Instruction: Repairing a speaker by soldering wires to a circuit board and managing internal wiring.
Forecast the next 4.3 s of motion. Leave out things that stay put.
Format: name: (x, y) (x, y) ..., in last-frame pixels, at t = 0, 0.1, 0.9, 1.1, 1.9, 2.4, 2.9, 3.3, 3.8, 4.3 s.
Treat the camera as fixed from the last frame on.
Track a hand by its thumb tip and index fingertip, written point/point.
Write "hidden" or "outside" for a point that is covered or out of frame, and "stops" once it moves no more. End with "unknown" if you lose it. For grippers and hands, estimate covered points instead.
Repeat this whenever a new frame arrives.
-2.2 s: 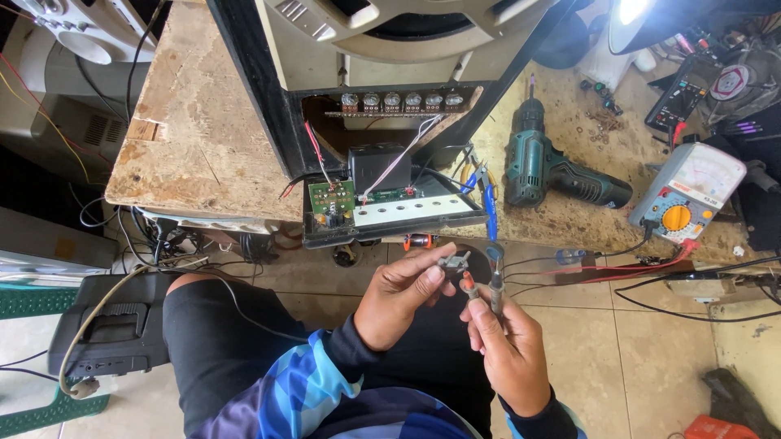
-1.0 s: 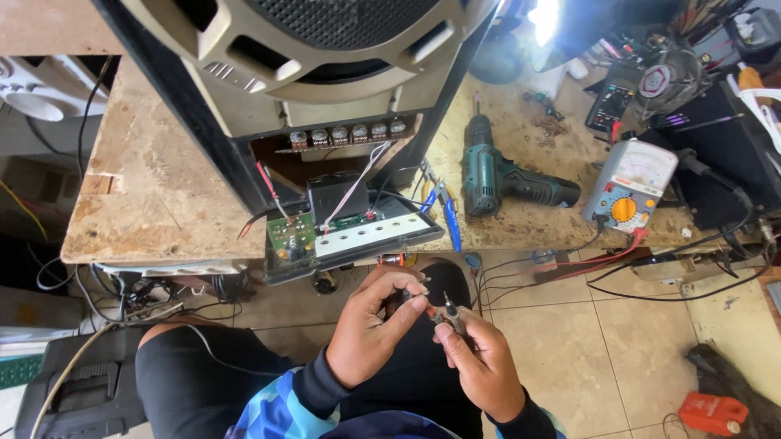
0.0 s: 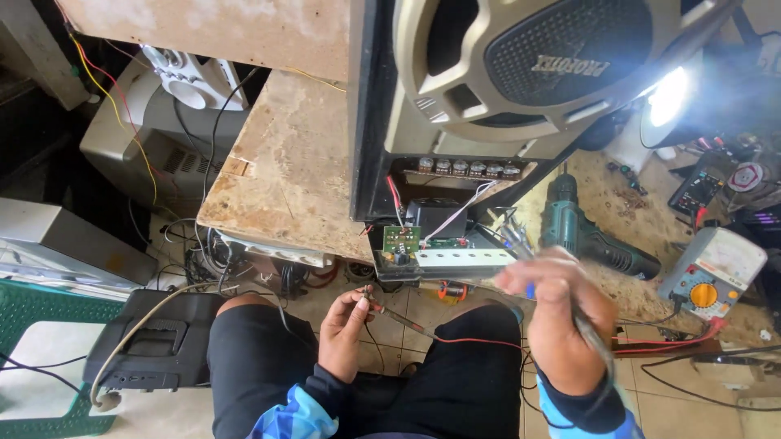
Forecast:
red multimeter probe: (400, 320) (398, 319) (391, 325) stops
black multimeter probe: (574, 311) (529, 278) (476, 214) (471, 210) (477, 213) (468, 208) (470, 206) (465, 204) (469, 202) (478, 198)
left hand: (366, 303)/(367, 301) (364, 303)/(363, 301) (358, 304)/(353, 303) (358, 304)/(349, 309) stops
right hand: (542, 280)/(522, 264) (507, 254)/(485, 219) (426, 205)/(418, 209) (422, 203)/(414, 207) (436, 204)/(423, 199) (422, 203)/(410, 206) (424, 204)/(420, 209) (422, 202)/(417, 209) (431, 198)/(427, 205) (447, 198)/(437, 202)

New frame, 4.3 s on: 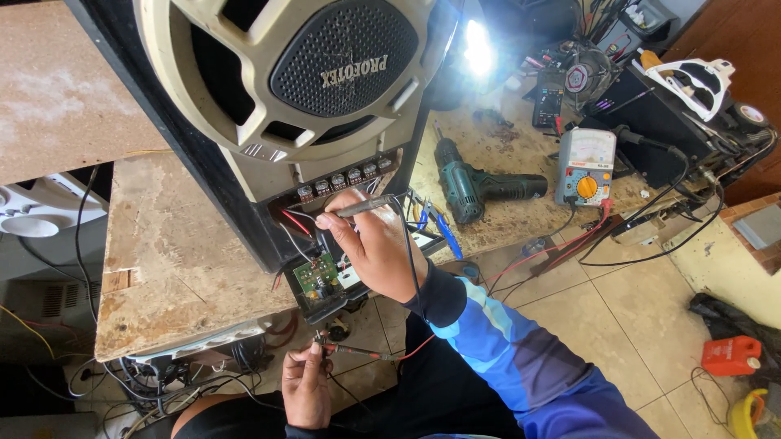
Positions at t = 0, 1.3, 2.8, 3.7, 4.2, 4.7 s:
power plug with grey cord: (320, 339) (321, 338) (320, 340) (318, 345) (327, 354) (318, 357)
red multimeter probe: (356, 351) (355, 350) (358, 351) (334, 340) (337, 342) (339, 351)
black multimeter probe: (360, 207) (355, 230) (368, 240) (373, 367) (378, 367) (396, 387)
left hand: (313, 348)/(309, 359) (319, 348)/(314, 360) (317, 347)/(311, 362) (303, 347)/(319, 333) (314, 347)/(328, 340) (315, 344)/(330, 351)
right hand: (330, 222)/(327, 228) (312, 243)/(311, 243) (325, 246)/(322, 238) (349, 348)/(366, 351) (352, 348)/(368, 352) (360, 363)/(343, 347)

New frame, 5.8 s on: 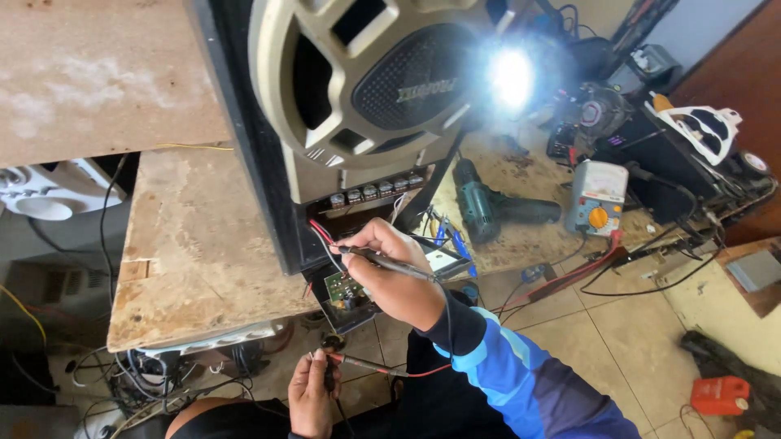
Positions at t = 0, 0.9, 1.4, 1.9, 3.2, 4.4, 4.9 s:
power plug with grey cord: (330, 363) (329, 367) (332, 368) (326, 385) (146, 230) (178, 234) (176, 235)
red multimeter probe: (362, 363) (369, 364) (372, 364) (360, 372) (573, 151) (585, 146) (585, 146)
black multimeter probe: (388, 262) (398, 260) (404, 261) (416, 387) (549, 188) stops
left hand: (318, 352)/(334, 353) (320, 352)/(334, 355) (323, 351)/(337, 352) (316, 367)/(331, 373) (170, 218)/(86, 225) (183, 222)/(180, 225) (184, 227)/(176, 228)
right hand: (348, 256)/(355, 258) (349, 257)/(358, 263) (360, 252)/(371, 257) (394, 393)/(378, 388) (576, 151)/(573, 123) (479, 223)/(485, 212) (495, 212)/(499, 214)

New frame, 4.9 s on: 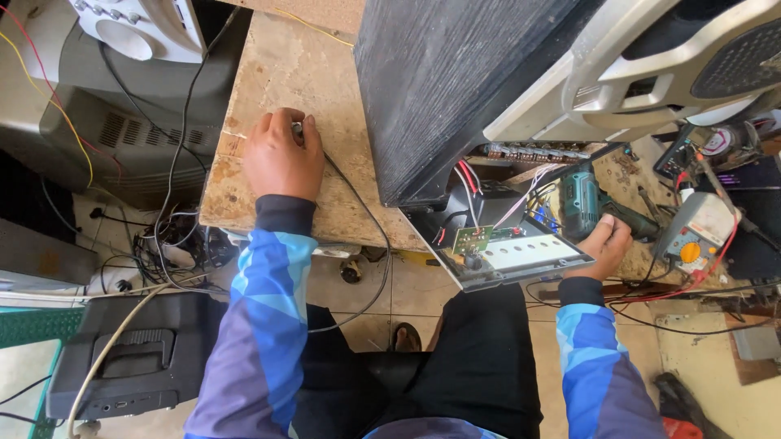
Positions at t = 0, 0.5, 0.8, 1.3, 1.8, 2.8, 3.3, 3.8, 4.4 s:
thin black internal wire: hidden hidden hidden (531, 211) (531, 211) (531, 211) (531, 211) (535, 204) (556, 210)
right hand: (612, 218)/(608, 220) (606, 219)/(605, 223) (601, 221)/(605, 223) (574, 220)/(610, 213) (579, 221)/(615, 213) (580, 223)/(614, 213) (568, 230)/(573, 199) (555, 218)/(565, 186) (593, 206)/(586, 199)

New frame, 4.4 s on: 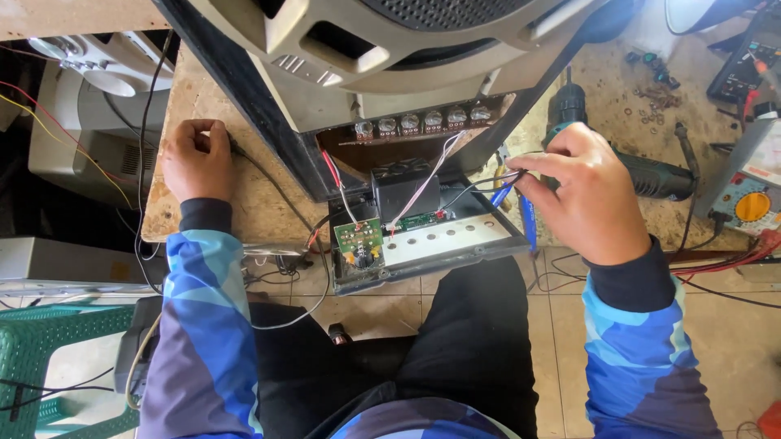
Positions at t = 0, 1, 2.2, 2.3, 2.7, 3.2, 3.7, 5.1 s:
thin black internal wire: (488, 180) (471, 190) (463, 186) (463, 188) (443, 153) (450, 163) (459, 165) (459, 166)
right hand: (523, 171)/(514, 162) (485, 179)/(483, 168) (504, 174)/(477, 159) (500, 174)/(477, 154) (475, 163)/(461, 149) (461, 174)/(449, 152) (475, 172)/(470, 155) (508, 157)/(512, 161)

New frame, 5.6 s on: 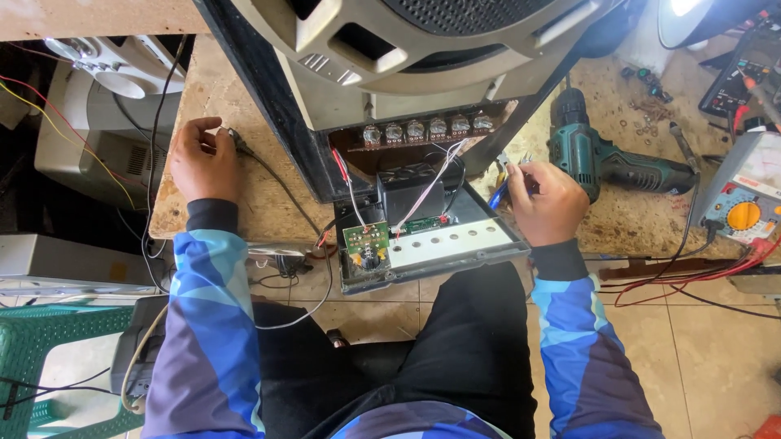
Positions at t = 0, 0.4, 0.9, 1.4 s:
power plug with grey cord: (236, 139) (234, 139) (233, 142) (128, 194)
left hand: (220, 135)/(218, 126) (224, 135)/(221, 127) (224, 134)/(220, 128) (41, 305)/outside
right hand: (512, 165)/(516, 173) (514, 166)/(519, 175) (514, 168)/(518, 175) (518, 159)/(534, 178)

